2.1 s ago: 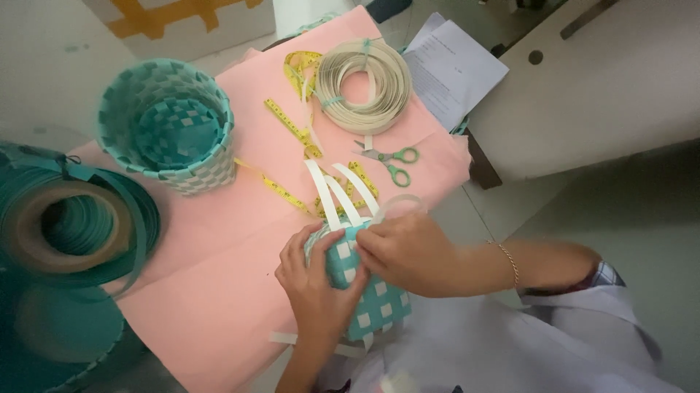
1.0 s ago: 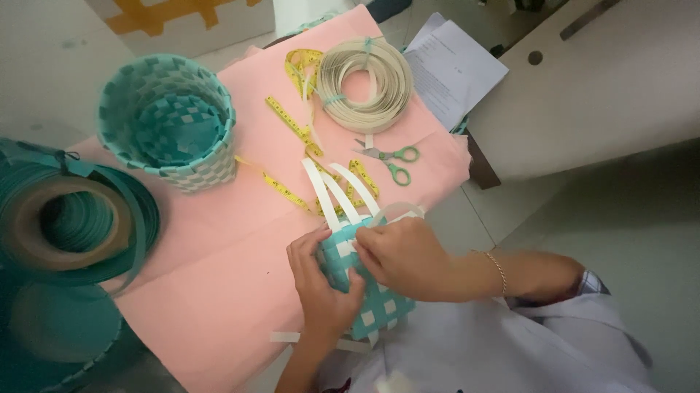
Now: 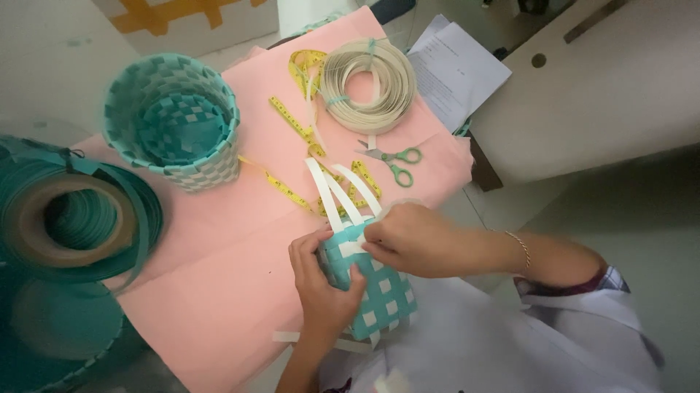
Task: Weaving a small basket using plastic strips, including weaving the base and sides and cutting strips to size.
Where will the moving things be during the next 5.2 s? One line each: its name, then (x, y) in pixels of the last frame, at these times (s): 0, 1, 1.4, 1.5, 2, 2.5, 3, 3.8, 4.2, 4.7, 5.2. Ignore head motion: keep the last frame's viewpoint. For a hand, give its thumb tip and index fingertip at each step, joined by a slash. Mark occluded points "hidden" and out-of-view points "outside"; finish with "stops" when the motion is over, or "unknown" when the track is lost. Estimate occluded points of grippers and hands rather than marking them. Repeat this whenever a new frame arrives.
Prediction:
small teal and white checkered basket: (371, 282) (370, 285) (371, 285) (370, 285) (369, 285) (359, 271) (367, 275) (369, 278) (369, 279) (368, 276) (375, 275)
white plastic strip: (388, 207) (381, 200) (381, 201) (381, 201) (377, 198) (357, 233) (357, 238) (353, 237) (347, 238) (355, 237) hidden
left hand: (354, 264)/(328, 234) (355, 265)/(335, 234) (355, 264)/(325, 232) (353, 264)/(325, 232) (353, 262)/(324, 232) (328, 254)/(317, 271) (330, 241)/(331, 257) (334, 233)/(332, 260) (334, 232)/(330, 259) (334, 230)/(330, 260) (373, 240)/(368, 233)
right hand: (364, 246)/(400, 251) (352, 244)/(384, 250) (358, 245)/(386, 249) (359, 244)/(390, 248) (352, 245)/(384, 252) (368, 239)/(394, 247) (367, 239)/(400, 240) (355, 227)/(359, 235) (355, 233)/(358, 242) (374, 218)/(376, 229) (382, 217)/(377, 224)

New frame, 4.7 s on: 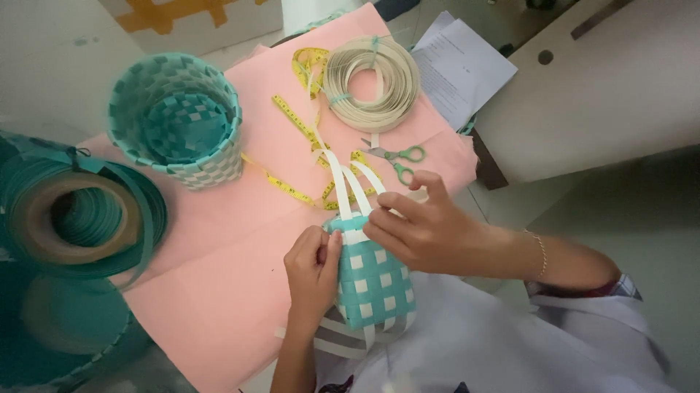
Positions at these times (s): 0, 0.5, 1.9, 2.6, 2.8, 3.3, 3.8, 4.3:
small teal and white checkered basket: (370, 275) (376, 274) (347, 257) (344, 261) (343, 262) (341, 263) (341, 257) (341, 257)
green-handled scissors: (390, 156) (390, 156) (477, 134) (378, 253) (379, 253) (376, 262) (396, 305) (407, 137)
white plastic strip: (357, 236) hidden (332, 197) (336, 199) (340, 197) stops
left hand: (336, 229)/(332, 259) (375, 239)/(370, 232) (299, 225)/(302, 226) (304, 239)/(307, 239) (304, 242)/(308, 242) (301, 243)/(306, 243) (210, 272)/(217, 276) (259, 251)/(284, 255)
right hand: (375, 218)/(377, 228) (383, 217)/(378, 224) (486, 160)/(473, 155) (389, 262)/(396, 278) (392, 263)/(399, 281) (385, 276)/(399, 290) (398, 315)/(406, 312) (415, 152)/(426, 147)

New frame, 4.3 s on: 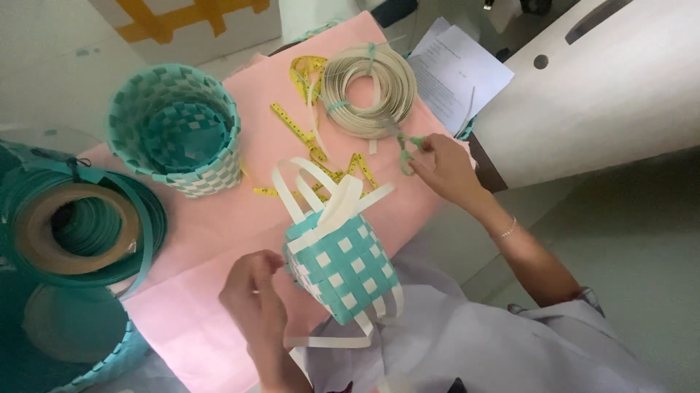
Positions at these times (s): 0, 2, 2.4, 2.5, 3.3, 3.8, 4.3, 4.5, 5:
small teal and white checkered basket: (340, 264) (340, 254) (342, 259) (342, 259) (342, 259) (342, 259) (351, 258) stops
green-handled scissors: (402, 144) (388, 159) stops
white plastic strip: (340, 207) hidden (309, 240) (309, 240) (317, 237) (319, 239) (325, 231) (330, 230) (321, 212)
right hand: (411, 159)/(422, 154) (346, 272)/(329, 193) (366, 226)/(347, 182) (357, 236)/(334, 183) (420, 157)/(415, 156) (384, 189)/(378, 180) (362, 209)/(367, 210) (365, 208)/(371, 212) (355, 294)/(362, 219)

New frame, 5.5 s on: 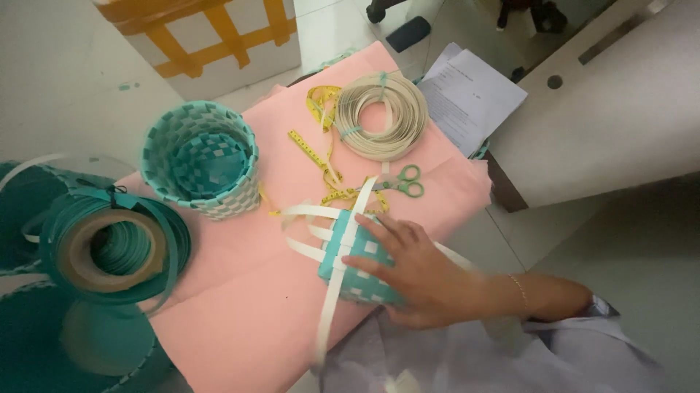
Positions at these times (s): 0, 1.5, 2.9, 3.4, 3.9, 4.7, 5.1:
small teal and white checkered basket: (363, 260) (336, 227) (355, 226) (355, 226) (355, 226) (367, 218) (363, 220)
white plastic strip: hidden hidden hidden hidden (490, 135) (500, 222) (393, 248)
right hand: (380, 307)/(345, 261) (381, 241)/(315, 218) (452, 89)/(445, 88) (468, 134)/(475, 128) (520, 99)/(518, 107) (414, 259)/(412, 271) (400, 251)/(392, 262)

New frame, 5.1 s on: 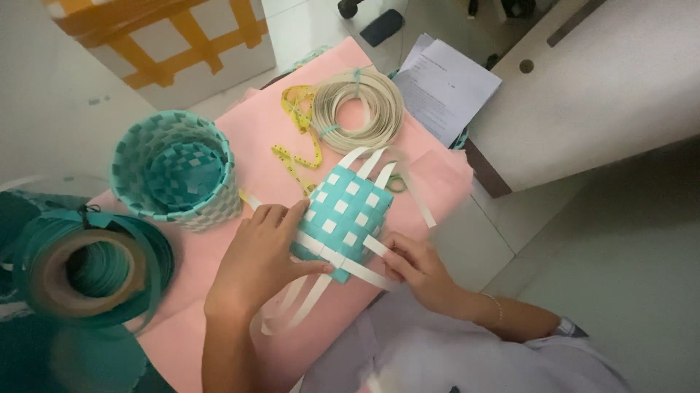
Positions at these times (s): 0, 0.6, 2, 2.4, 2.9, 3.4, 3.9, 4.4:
small teal and white checkered basket: (342, 222) (353, 221) (363, 230) stops
left hand: (332, 268)/(308, 204) (347, 259)/(314, 197) (363, 273)/(323, 206) stops
right hand: (386, 249)/(379, 260) (377, 252)/(376, 267) (378, 253)/(387, 272) (375, 247)/(383, 268) (384, 251)/(392, 273) (378, 249)/(388, 272) (387, 249)/(392, 276) (384, 248)/(394, 273)

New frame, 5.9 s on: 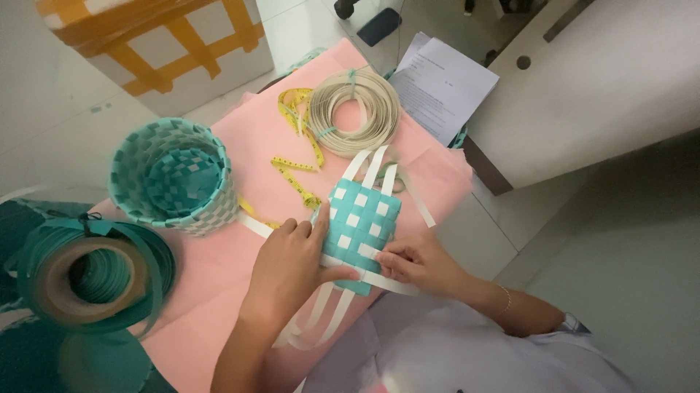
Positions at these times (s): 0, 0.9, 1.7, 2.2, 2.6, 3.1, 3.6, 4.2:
small teal and white checkered basket: (359, 235) (349, 226) (344, 228) (342, 230) (344, 234) (343, 230) stops
white plastic strip: (370, 252) (360, 257) (352, 260) (352, 262) (352, 269) (352, 262) (353, 265) (346, 253)
left hand: (360, 274)/(324, 210) (354, 250)/(341, 249) (344, 257)/(330, 257) (341, 257)/(328, 265) (338, 259)/(328, 264) (327, 253)/(329, 260) (345, 253)/(325, 256) (319, 227)/(314, 242)
right hand: (376, 253)/(387, 278) (363, 259)/(373, 285) (359, 266)/(364, 289) (356, 272)/(363, 291) (356, 273)/(360, 295) (361, 274)/(371, 301) (361, 275)/(373, 303) (366, 264)/(375, 274)

